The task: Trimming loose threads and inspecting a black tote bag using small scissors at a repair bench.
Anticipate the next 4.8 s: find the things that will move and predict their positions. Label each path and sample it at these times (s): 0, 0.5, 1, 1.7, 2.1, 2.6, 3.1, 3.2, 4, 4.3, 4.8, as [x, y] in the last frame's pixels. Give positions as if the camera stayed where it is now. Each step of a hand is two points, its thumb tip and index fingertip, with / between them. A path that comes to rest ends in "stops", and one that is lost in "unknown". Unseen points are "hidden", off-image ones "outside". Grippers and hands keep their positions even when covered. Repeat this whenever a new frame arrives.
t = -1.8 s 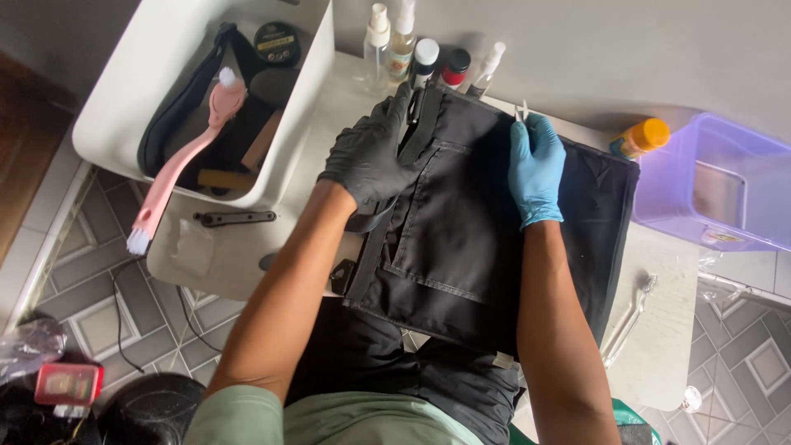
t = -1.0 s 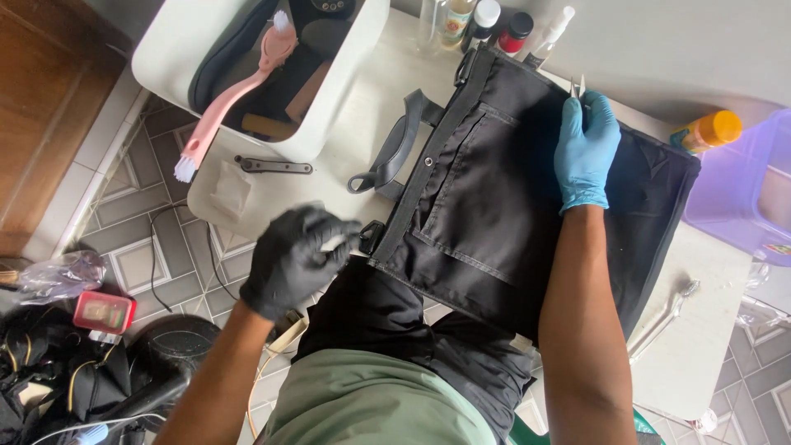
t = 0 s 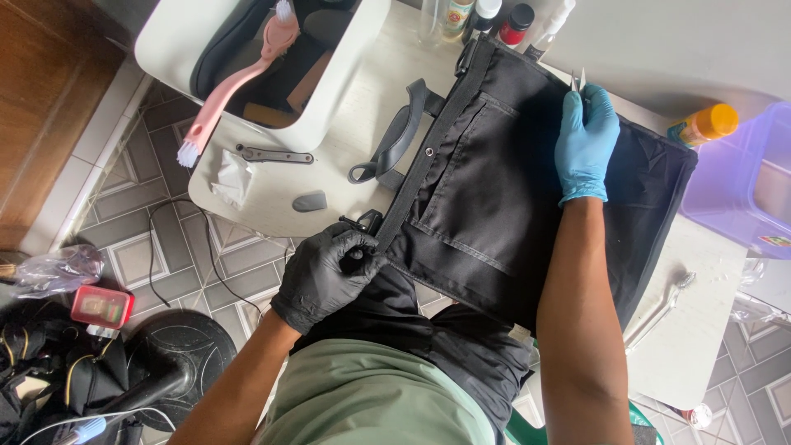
black tote bag: [526, 189] [524, 194] [531, 212] [551, 213] [548, 211] stops
small black-handled thread snips: [577, 85] [581, 86] [534, 198] [414, 293] [401, 283] [400, 278] [394, 276] [392, 275] [394, 275] [395, 276] [400, 284]
left hand: [381, 250]/[380, 242] [372, 267]/[370, 246] [391, 274]/[382, 246] [398, 258]/[394, 247] [395, 253]/[395, 246] [394, 256]/[392, 249] stops
right hand: [574, 95]/[574, 93] [576, 96]/[573, 93] [530, 209]/[525, 202] [409, 307]/[403, 311] [392, 294]/[387, 304] [392, 288]/[391, 307] [384, 287]/[388, 308] [383, 287]/[388, 306] [383, 287]/[390, 311] [387, 286]/[391, 310] [391, 296]/[395, 322]

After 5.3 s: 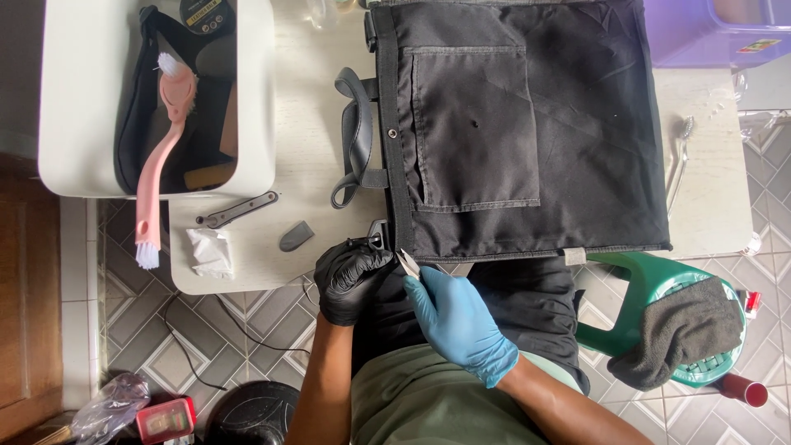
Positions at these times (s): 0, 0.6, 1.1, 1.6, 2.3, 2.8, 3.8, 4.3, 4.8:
small black-handled thread snips: [412, 268] [423, 266] [410, 266] [416, 267] [464, 275] [448, 285] [534, 170] stops
left hand: [397, 250]/[387, 250] [398, 249]/[387, 251] [398, 247]/[385, 250] [400, 249]/[386, 253] [401, 247]/[388, 246] [392, 252]/[389, 237] [373, 296]/[333, 203] [415, 268]/[271, 189] [413, 271]/[250, 189]
right hand: [408, 281]/[429, 304] [421, 277]/[436, 305] [407, 279]/[427, 302] [414, 278]/[434, 303] [460, 286]/[457, 294] [441, 298]/[461, 304] [488, 230]/[497, 244] [376, 339]/[400, 347] [389, 380]/[395, 353]

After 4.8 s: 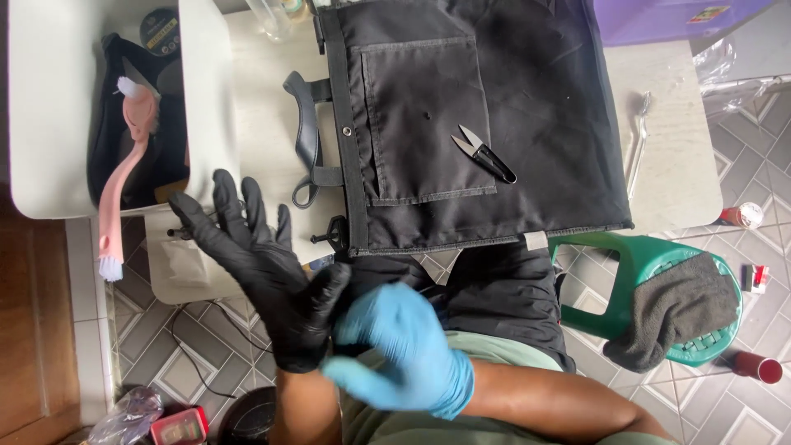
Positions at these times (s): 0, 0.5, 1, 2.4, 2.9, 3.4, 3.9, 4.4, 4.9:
left hand: [337, 262]/[182, 197] [376, 250]/[203, 200] [370, 267]/[251, 177] [414, 301]/[320, 185] [434, 324]/[358, 201] [431, 353]/[352, 212] [374, 258]/[367, 266] [406, 286]/[341, 192] [388, 235]/[385, 197]
right hand: [327, 368]/[339, 343] [371, 309]/[401, 321] [366, 321]/[398, 333] [413, 299]/[404, 275] [433, 306]/[407, 288] [466, 244]/[461, 251] [464, 276]/[454, 263] [463, 276]/[454, 257] [434, 293]/[414, 240]

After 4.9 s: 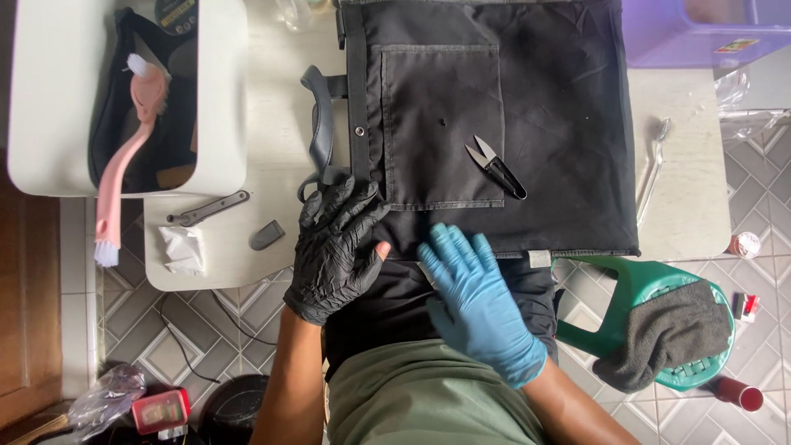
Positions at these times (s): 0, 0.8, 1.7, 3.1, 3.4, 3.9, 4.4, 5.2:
small black-handled thread snips: [497, 168] [497, 168] [491, 168] [442, 266] [442, 266] [443, 265] [439, 266] [488, 277]
left hand: [392, 242]/[392, 203] [416, 254]/[410, 254] [412, 249]/[404, 240] [410, 247]/[407, 226] [408, 246]/[409, 221] [405, 244]/[408, 220] [406, 241]/[406, 218] [319, 322]/[324, 283]
right hand: [432, 304]/[417, 249] [453, 316]/[444, 295] [490, 189]/[500, 156] [444, 277]/[441, 256] [441, 273]/[439, 255] [445, 277]/[443, 258] [440, 270]/[436, 254] [494, 291]/[487, 267]

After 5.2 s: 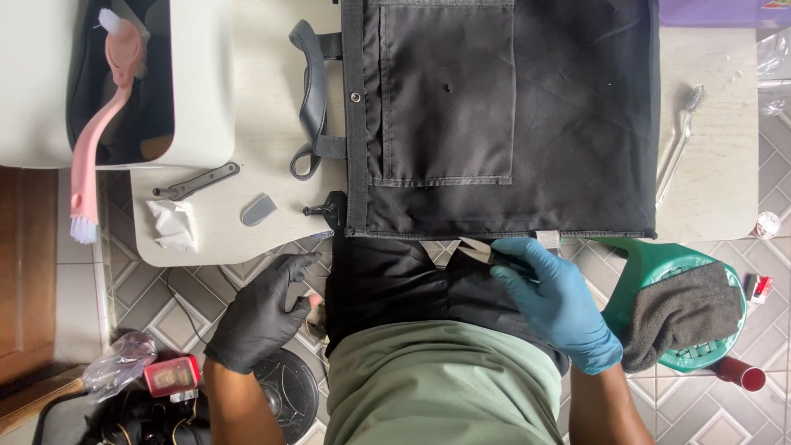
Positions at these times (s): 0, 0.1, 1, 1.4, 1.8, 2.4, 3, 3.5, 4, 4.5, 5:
black tote bag: [501, 96] [501, 96] [501, 96] [502, 93] [503, 93] [494, 94] [500, 90] [487, 103] [481, 100] stops
small black-handled thread snips: [492, 256] [493, 252] [472, 247] [491, 245] [503, 237] [595, 221] [603, 221] [655, 222] [652, 227] [648, 228] [614, 251]
left hand: [315, 298]/[320, 259] [330, 297]/[318, 289] [392, 227]/[392, 214] [414, 207]/[409, 195] [424, 195]/[436, 163] [390, 113]/[397, 112] [391, 121]/[384, 86] [482, 241]/[510, 224] [543, 253]/[567, 225] [571, 222]/[563, 223] [564, 209]/[557, 204]
right hand: [497, 270]/[491, 245] [498, 268]/[497, 242] [473, 265]/[469, 237] [493, 259]/[493, 233] [505, 257]/[509, 228] [589, 237]/[604, 211] [594, 234]/[614, 211] [645, 233]/[668, 213] [647, 240]/[664, 219] [638, 242]/[658, 221] [607, 262]/[622, 241]

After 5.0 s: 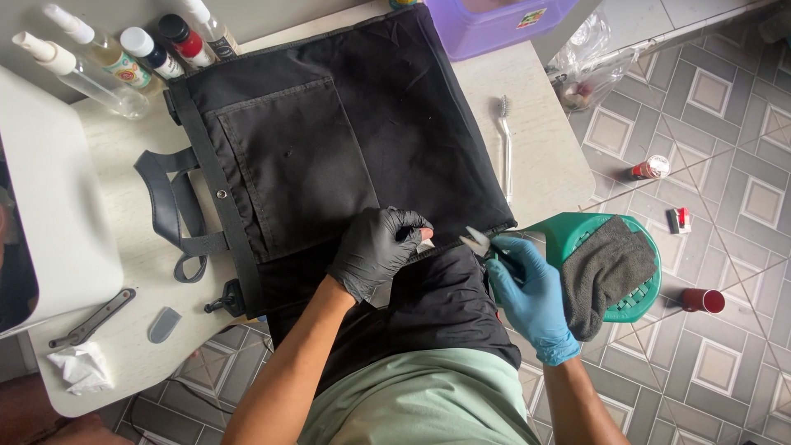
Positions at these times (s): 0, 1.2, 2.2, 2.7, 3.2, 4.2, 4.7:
small black-handled thread snips: [489, 250] [452, 249] [466, 255] [466, 257] [459, 258] [511, 245] [555, 221]
left hand: [432, 231]/[429, 228] [429, 227]/[434, 223] [444, 227]/[446, 224] [452, 225]/[455, 224] [453, 228]/[455, 229] [445, 295]/[450, 291] [441, 256]/[455, 236]
right hand: [487, 261]/[494, 239] [449, 261]/[448, 235] [473, 268]/[468, 240] [468, 271]/[467, 246] [462, 268]/[461, 245] [519, 257]/[518, 239] [563, 240]/[550, 220]

